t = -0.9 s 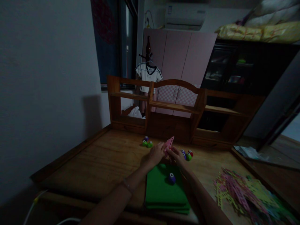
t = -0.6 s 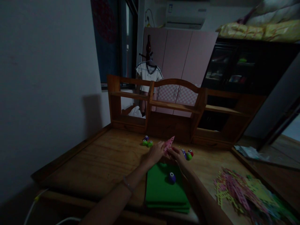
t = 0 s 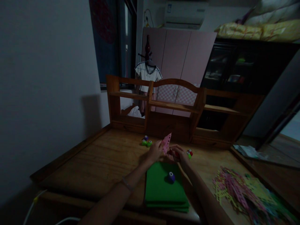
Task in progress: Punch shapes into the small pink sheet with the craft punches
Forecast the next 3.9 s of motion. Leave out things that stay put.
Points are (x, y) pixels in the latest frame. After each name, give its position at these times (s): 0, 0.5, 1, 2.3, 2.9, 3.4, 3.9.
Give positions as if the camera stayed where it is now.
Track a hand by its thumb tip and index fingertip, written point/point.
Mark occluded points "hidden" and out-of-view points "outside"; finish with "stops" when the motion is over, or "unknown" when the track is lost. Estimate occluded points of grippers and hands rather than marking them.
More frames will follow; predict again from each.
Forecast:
left hand: (165, 142)/(164, 147) (165, 143)/(165, 147) (169, 147)/(168, 151) (166, 143)/(170, 150) (168, 144)/(170, 150) unknown
right hand: (174, 149)/(172, 149) (171, 150)/(170, 150) (169, 150)/(169, 150) (166, 153)/(167, 145) (170, 149)/(169, 146) (171, 149)/(169, 148) (173, 146)/(172, 147)

